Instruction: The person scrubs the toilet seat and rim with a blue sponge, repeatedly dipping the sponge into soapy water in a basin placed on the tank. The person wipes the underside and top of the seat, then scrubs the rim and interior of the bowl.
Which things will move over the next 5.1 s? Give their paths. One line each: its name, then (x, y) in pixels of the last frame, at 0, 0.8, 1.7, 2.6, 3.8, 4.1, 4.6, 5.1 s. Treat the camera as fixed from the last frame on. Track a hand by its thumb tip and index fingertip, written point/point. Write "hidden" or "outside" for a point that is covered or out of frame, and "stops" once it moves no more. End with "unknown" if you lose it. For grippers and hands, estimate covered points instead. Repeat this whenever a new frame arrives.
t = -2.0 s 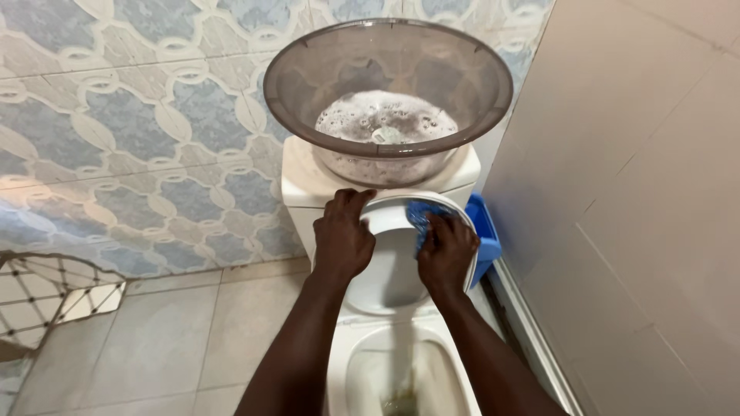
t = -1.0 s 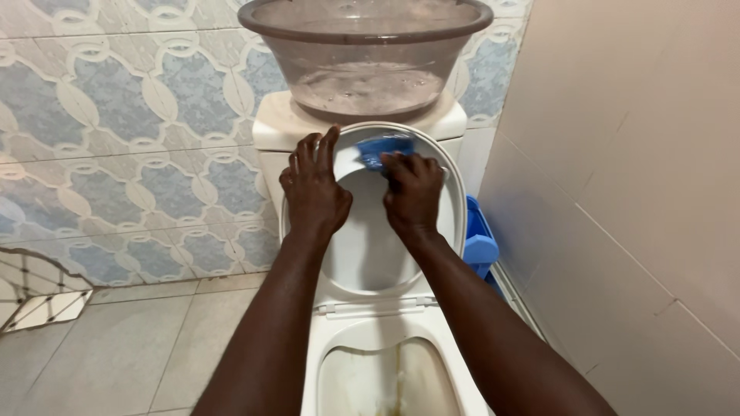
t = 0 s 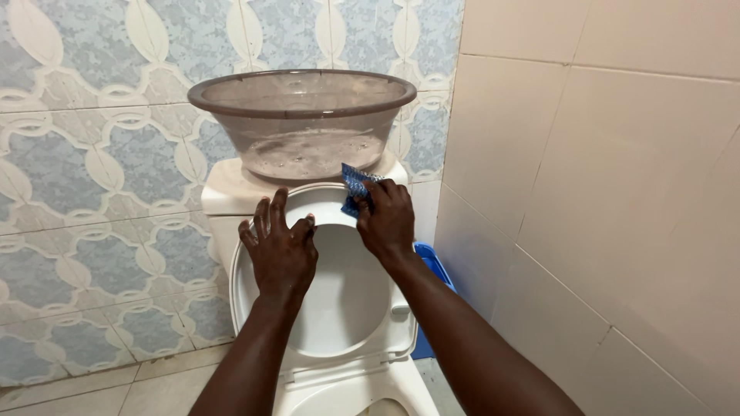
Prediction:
blue scrubbing sponge: (357, 190) (381, 209) (400, 249) (402, 262) (389, 252) (390, 256) (370, 314) (368, 313)
left hand: (310, 230)/(311, 225) (310, 225)/(305, 226) (356, 254)/(382, 220) (353, 261)/(377, 216) (367, 255)/(378, 215) (360, 265)/(375, 215) (361, 268)/(378, 215) (356, 288)/(380, 242)
right hand: (363, 203)/(364, 180) (387, 211)/(398, 196) (402, 243)/(412, 233) (401, 252)/(415, 244) (379, 258)/(387, 261) (380, 263)/(387, 262) (369, 308)/(382, 308) (370, 303)/(379, 310)

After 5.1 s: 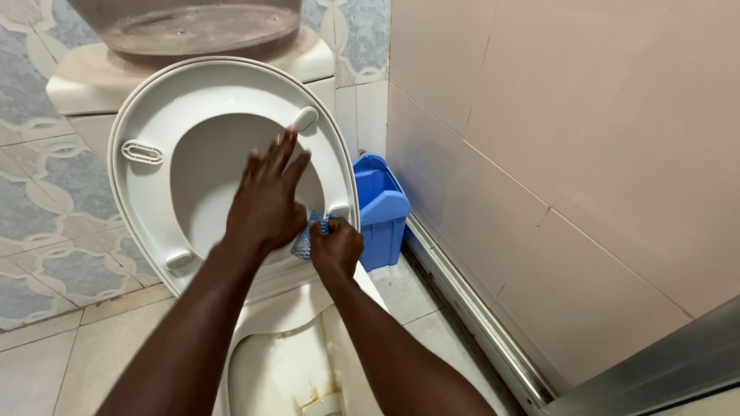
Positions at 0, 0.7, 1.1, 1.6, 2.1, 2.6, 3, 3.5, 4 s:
blue scrubbing sponge: (312, 233) (325, 248) (326, 251) (327, 254) (328, 257) (333, 274) (330, 283) (342, 198) (328, 177)
left hand: (286, 209)/(303, 153) (285, 264)/(288, 255) (286, 266)/(289, 259) (286, 263)/(288, 256) (282, 264)/(288, 260) stops
right hand: (312, 223)/(324, 229) (331, 256)/(334, 245) (286, 290)/(287, 272) (295, 282)/(290, 270) (338, 268)/(330, 252) (340, 287)/(336, 272) (341, 300)/(330, 286) (346, 208)/(351, 190) (331, 184)/(332, 162)

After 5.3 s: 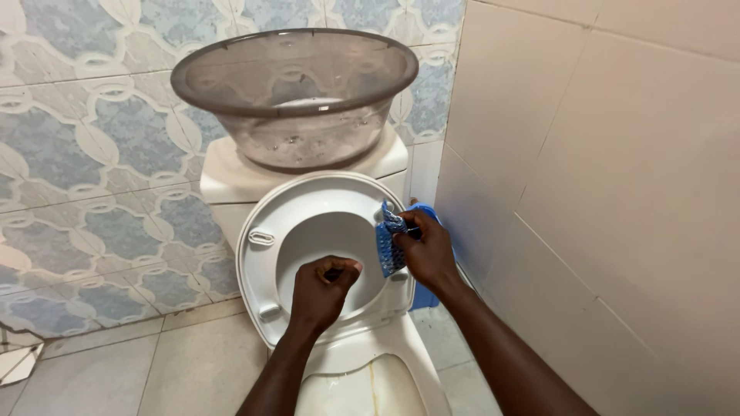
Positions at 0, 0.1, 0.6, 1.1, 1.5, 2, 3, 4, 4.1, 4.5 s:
blue scrubbing sponge: (391, 239) (386, 234) (375, 180) (354, 86) (317, 56) (291, 26) (277, 144) (285, 158) (280, 124) outside
left hand: (359, 267)/(356, 268) (358, 259)/(352, 271) (374, 183)/(350, 169) (282, 13)/(304, 57) (222, 16)/(246, 56) outside/(229, 11) (252, 75)/(264, 95) (263, 106)/(274, 134) (247, 89)/(243, 114) outside
right hand: (398, 237)/(396, 222) (396, 232)/(394, 217) (388, 178)/(389, 166) outside/(414, 66) (388, 18)/(380, 38) (332, 15)/(334, 36) (289, 127)/(301, 121) (293, 149)/(288, 153) (297, 107)/(285, 109) outside

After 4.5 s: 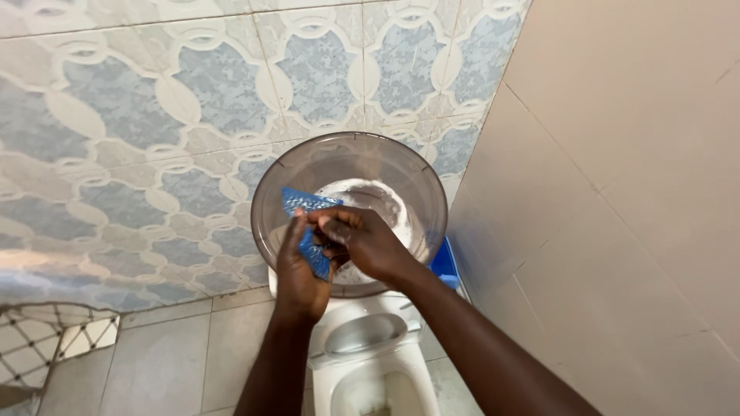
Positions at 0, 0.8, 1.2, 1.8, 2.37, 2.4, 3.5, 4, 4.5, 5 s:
blue scrubbing sponge: (310, 226) (338, 302) (353, 270) (352, 281) (333, 299) (331, 301) (314, 337) (317, 319) (313, 315) (315, 331)
left hand: (296, 212)/(324, 217) (342, 302)/(321, 276) (357, 283)/(351, 264) (345, 284)/(348, 272) (332, 301)/(329, 289) (329, 303)/(327, 291) (312, 344)/(308, 326) (322, 329)/(313, 312) (323, 326)/(314, 310) (321, 341)/(316, 330)
right hand: (327, 222)/(314, 224) (381, 292)/(377, 275) (381, 278)/(376, 270) (377, 281)/(375, 275) (355, 285)/(363, 263) (355, 284)/(364, 261) (352, 295)/(353, 274) (332, 327)/(322, 314) (326, 327)/(323, 318) (322, 336)/(326, 323)

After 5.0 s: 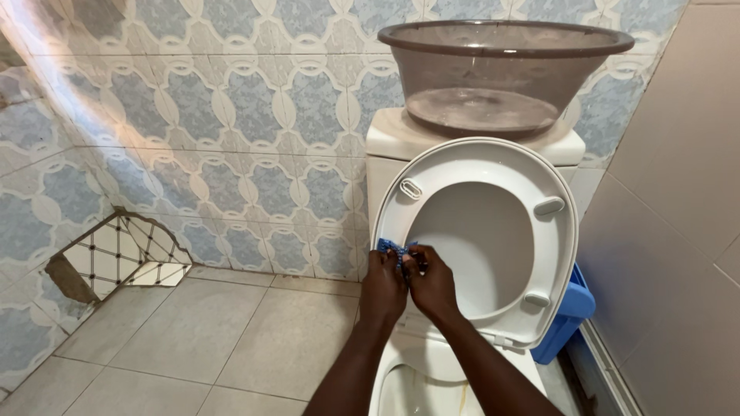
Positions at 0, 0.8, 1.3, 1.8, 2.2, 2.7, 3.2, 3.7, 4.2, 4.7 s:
blue scrubbing sponge: (395, 253) (382, 245) (384, 216) (383, 272) (394, 283) (409, 312) (384, 292) (389, 302) (391, 301) (396, 311)
left hand: (399, 270)/(395, 257) (378, 248)/(371, 240) (382, 220)/(378, 215) (381, 275)/(374, 274) (393, 288)/(389, 281) (414, 316)/(405, 302) (374, 298)/(373, 284) (379, 313)/(378, 288) (397, 312)/(374, 286) (399, 323)/(380, 295)
right hand: (405, 255)/(410, 249) (410, 280)/(414, 288) (409, 281)/(413, 285) (406, 282)/(410, 285) (406, 281)/(405, 292) (415, 292)/(408, 284) (434, 319)/(431, 299) (429, 325)/(427, 297) (426, 328)/(424, 298) (437, 342)/(434, 333)

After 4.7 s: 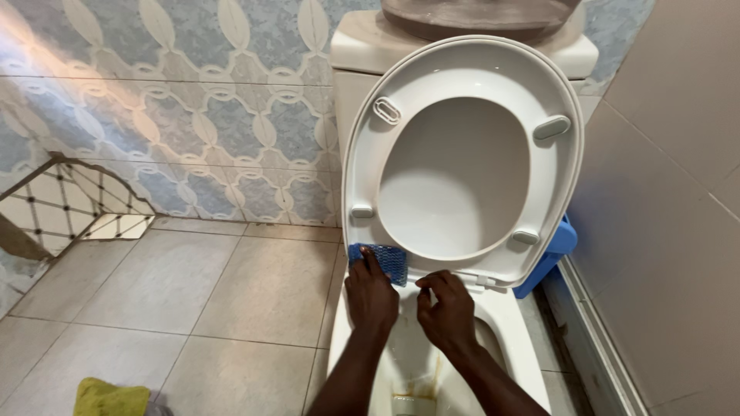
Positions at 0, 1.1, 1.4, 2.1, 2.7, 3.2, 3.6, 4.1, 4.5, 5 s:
blue scrubbing sponge: (380, 262) (445, 278) (424, 281) (447, 254) (434, 251) (414, 243) (444, 242) (469, 235) (480, 239) (449, 245)
left hand: (384, 275)/(363, 247) (382, 290)/(384, 272) (382, 293)/(381, 272) (406, 242)/(403, 235) (406, 242)/(403, 241) stops
right hand: (424, 293)/(421, 283) (433, 299)/(433, 288) (418, 302)/(417, 291) (462, 267)/(456, 256) (454, 266)/(444, 254) (428, 267)/(422, 235) (461, 255)/(457, 257) (484, 254)/(466, 233) (487, 256)/(474, 240) (466, 256)/(454, 250)

